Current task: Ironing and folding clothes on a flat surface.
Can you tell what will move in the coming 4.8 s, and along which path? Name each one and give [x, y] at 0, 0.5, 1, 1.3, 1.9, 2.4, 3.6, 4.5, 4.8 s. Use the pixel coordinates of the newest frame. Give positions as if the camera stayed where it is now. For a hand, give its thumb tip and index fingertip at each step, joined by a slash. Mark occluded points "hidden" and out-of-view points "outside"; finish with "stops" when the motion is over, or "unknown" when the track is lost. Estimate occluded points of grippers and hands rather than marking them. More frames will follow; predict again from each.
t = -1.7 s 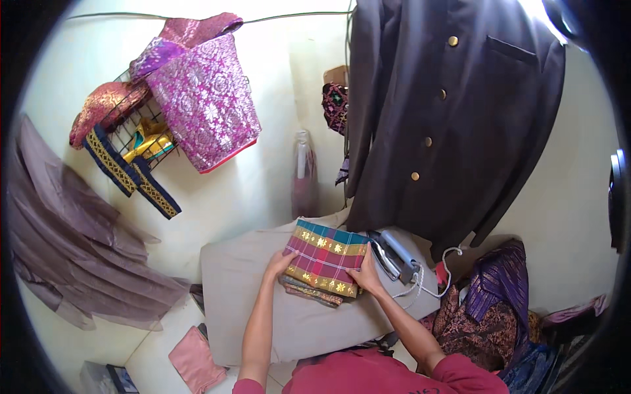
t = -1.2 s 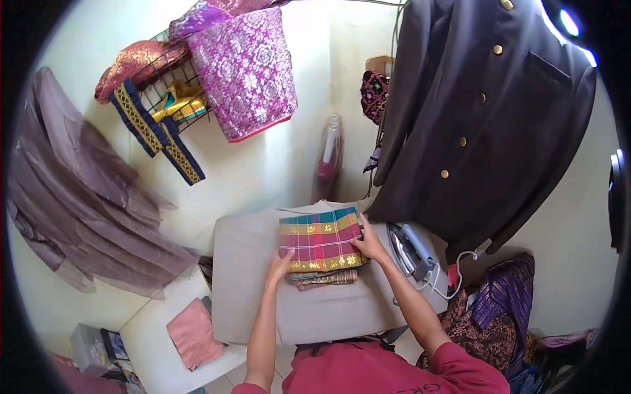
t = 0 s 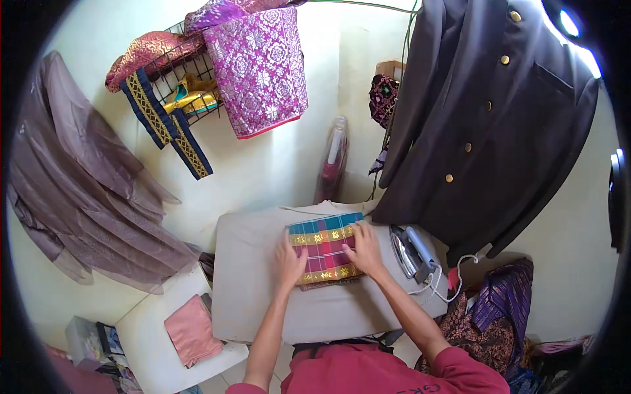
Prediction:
folded plaid cloth with gold bands: [327, 248] [328, 251] [329, 250] [329, 249] [326, 261] [325, 268] [326, 263] stops
left hand: [307, 250]/[287, 234] [307, 252]/[290, 240] [303, 253]/[297, 255] [305, 251]/[295, 247] [300, 263]/[284, 246] [307, 230]/[299, 214] [311, 259]/[297, 237] [293, 260]/[283, 247] [293, 262]/[286, 261]
right hand: [347, 247]/[354, 227] [343, 252]/[358, 231] [348, 252]/[363, 232] [350, 250]/[365, 227] [350, 270]/[370, 243] [340, 225]/[343, 209] [332, 258]/[345, 235] [335, 268]/[353, 245] [351, 266]/[369, 248]

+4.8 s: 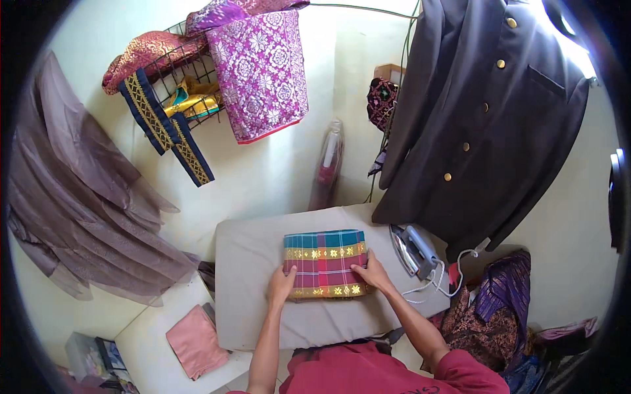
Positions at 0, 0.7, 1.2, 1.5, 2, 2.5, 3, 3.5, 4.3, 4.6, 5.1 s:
left hand: [295, 267]/[287, 266] [294, 262]/[284, 261] [305, 262]/[280, 253] [308, 271]/[288, 262] [304, 269]/[291, 257] [309, 283]/[283, 262] [327, 263]/[307, 243] [322, 257]/[303, 238] [320, 261]/[302, 241] [323, 272]/[304, 252] [366, 256]/[362, 235]
right hand: [353, 267]/[368, 249] [346, 262]/[356, 234] [353, 262]/[367, 230] [357, 266]/[378, 242] [357, 267]/[363, 239] [361, 275]/[374, 245] [339, 264]/[354, 241] [327, 251]/[341, 229] [333, 274]/[345, 247] [332, 276]/[344, 249] [391, 251]/[406, 224]

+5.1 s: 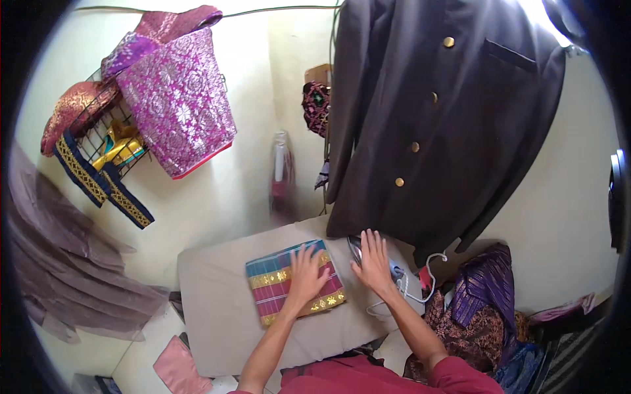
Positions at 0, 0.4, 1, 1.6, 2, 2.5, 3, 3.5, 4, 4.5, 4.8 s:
blue and silver iron: [376, 261] [375, 262] [316, 267] [287, 270] [290, 269] [309, 263] [311, 257] [312, 259] [317, 270] [326, 278] [325, 280]
left hand: [327, 272]/[319, 251] [354, 260]/[358, 242] [279, 281]/[255, 268] unknown
right hand: [353, 264]/[364, 234] [372, 257]/[372, 234] [319, 260]/[319, 239] [276, 266]/[279, 256] [277, 265]/[280, 252] [298, 259]/[302, 248] [299, 250]/[306, 240] [301, 254]/[310, 245] [307, 266]/[312, 255] [314, 278]/[319, 267] [315, 281]/[321, 271]

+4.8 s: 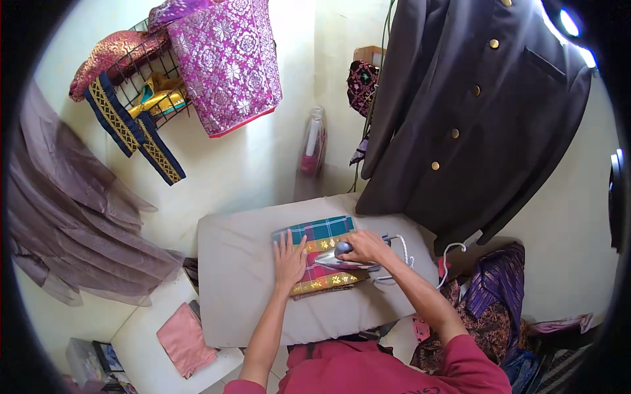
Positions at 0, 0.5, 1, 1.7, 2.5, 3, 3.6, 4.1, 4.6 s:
blue and silver iron: [351, 256] [349, 253] [335, 248] [333, 238] [326, 261] [323, 261] [323, 252] [324, 253] [331, 245]
right hand: [340, 257]/[347, 247] [337, 249]/[347, 240] [326, 248]/[329, 236] [322, 232]/[331, 224] [316, 262]/[318, 249] [313, 262]/[316, 248] [314, 248]/[322, 236] [312, 251]/[320, 238] [320, 236]/[330, 226]

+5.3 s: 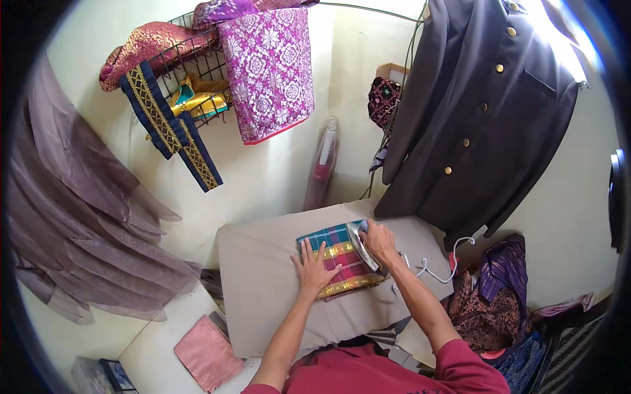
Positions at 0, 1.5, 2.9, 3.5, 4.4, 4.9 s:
folded plaid cloth with gold bands: [340, 259] [343, 259] [389, 261] [342, 247] [335, 252] [337, 252]
blue and silver iron: [370, 246] [408, 246] stops
right hand: [360, 234]/[369, 227] [343, 256]/[347, 236] [400, 234]/[399, 229] [375, 213]/[370, 209] [342, 271]/[351, 241] [361, 259]/[368, 233]

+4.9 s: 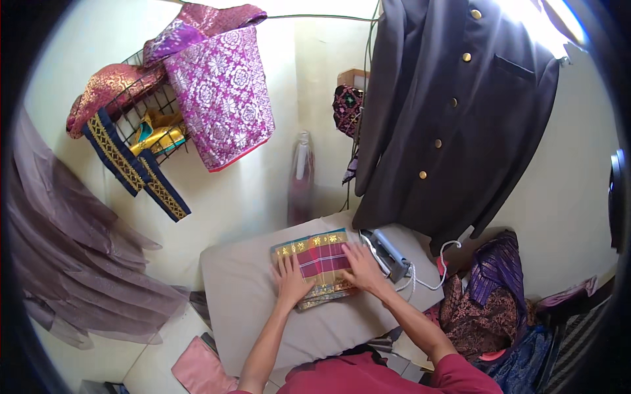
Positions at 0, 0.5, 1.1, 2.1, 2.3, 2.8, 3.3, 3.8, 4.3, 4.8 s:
blue and silver iron: [385, 254] [383, 254] [376, 251] [309, 251] [327, 247] [335, 251] [333, 265] [331, 267] [320, 261] [321, 261]
left hand: [316, 280]/[293, 255] [366, 248]/[367, 232] [353, 248]/[349, 237] unknown
right hand: [341, 273]/[346, 246] [382, 253]/[382, 235] [365, 250]/[364, 230] [301, 250]/[306, 241] [319, 246]/[326, 237] [329, 249]/[340, 240] [333, 264]/[339, 254] [328, 270]/[332, 257] [312, 255]/[315, 243] [312, 258]/[313, 243]

